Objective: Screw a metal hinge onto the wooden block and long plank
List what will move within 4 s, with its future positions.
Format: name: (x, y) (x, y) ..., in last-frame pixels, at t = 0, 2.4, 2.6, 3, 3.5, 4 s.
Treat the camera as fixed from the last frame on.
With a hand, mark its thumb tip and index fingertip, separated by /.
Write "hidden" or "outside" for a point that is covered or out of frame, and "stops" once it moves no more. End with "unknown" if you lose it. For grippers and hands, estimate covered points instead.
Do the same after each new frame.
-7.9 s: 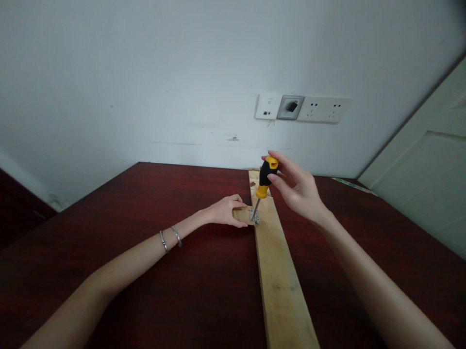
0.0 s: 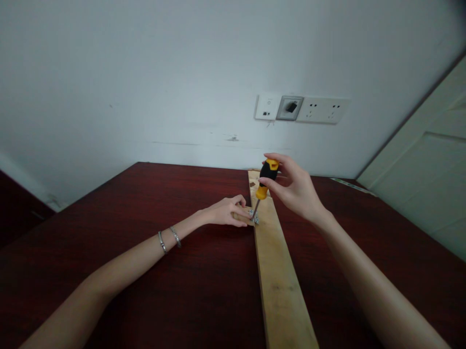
yellow and black screwdriver: (264, 186) (281, 216) (279, 216) (276, 215) (278, 213) (284, 210)
long wooden plank: (275, 263) (266, 254) (256, 252) (252, 248) (250, 242) (252, 241)
small wooden block with metal hinge: (243, 216) (237, 218) (232, 215) (230, 212) (225, 209) (226, 210)
left hand: (244, 226)/(251, 219) (255, 190)/(253, 196) (252, 188)/(251, 195) (250, 186)/(250, 191) (247, 178)/(245, 182) (246, 178)/(246, 181)
right hand: (261, 180)/(262, 157) (263, 197)/(270, 202) (262, 195)/(267, 200) (263, 192)/(265, 195) (265, 187)/(262, 189) (269, 183)/(266, 184)

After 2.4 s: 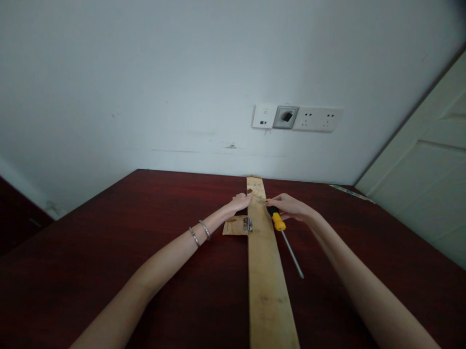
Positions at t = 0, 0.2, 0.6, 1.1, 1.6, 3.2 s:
yellow and black screwdriver: (280, 225) (277, 224) (274, 224) (276, 221) (282, 219) (252, 170)
long wooden plank: (265, 264) (255, 262) (251, 257) (248, 252) stops
small wooden block with metal hinge: (236, 226) (231, 223) (228, 220) (224, 217) stops
left hand: (253, 198)/(252, 203) (251, 195)/(250, 202) (248, 194)/(248, 198) (245, 186)/(244, 190) (245, 185)/(245, 189) (240, 188)/(240, 190)
right hand: (261, 205)/(269, 210) (261, 203)/(265, 208) (261, 200)/(263, 203) (263, 196)/(260, 197) (267, 192)/(264, 192) (249, 156)/(260, 131)

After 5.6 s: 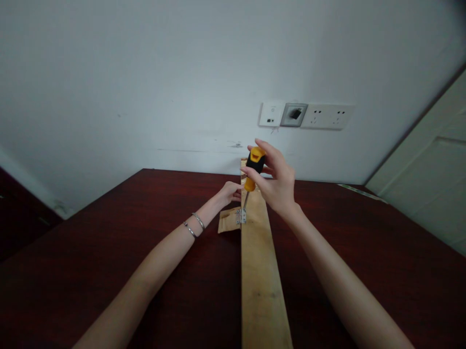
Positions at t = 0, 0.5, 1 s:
right hand: (245, 170)/(253, 144) (250, 167)/(244, 152) (249, 165)/(249, 154)

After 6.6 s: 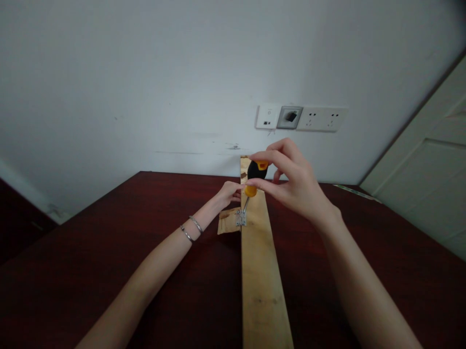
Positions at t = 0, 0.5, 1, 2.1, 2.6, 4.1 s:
right hand: (252, 182)/(248, 160) (255, 180)/(253, 164) (252, 186)/(246, 170) (256, 186)/(251, 150) (255, 187)/(254, 151) (259, 184)/(264, 155)

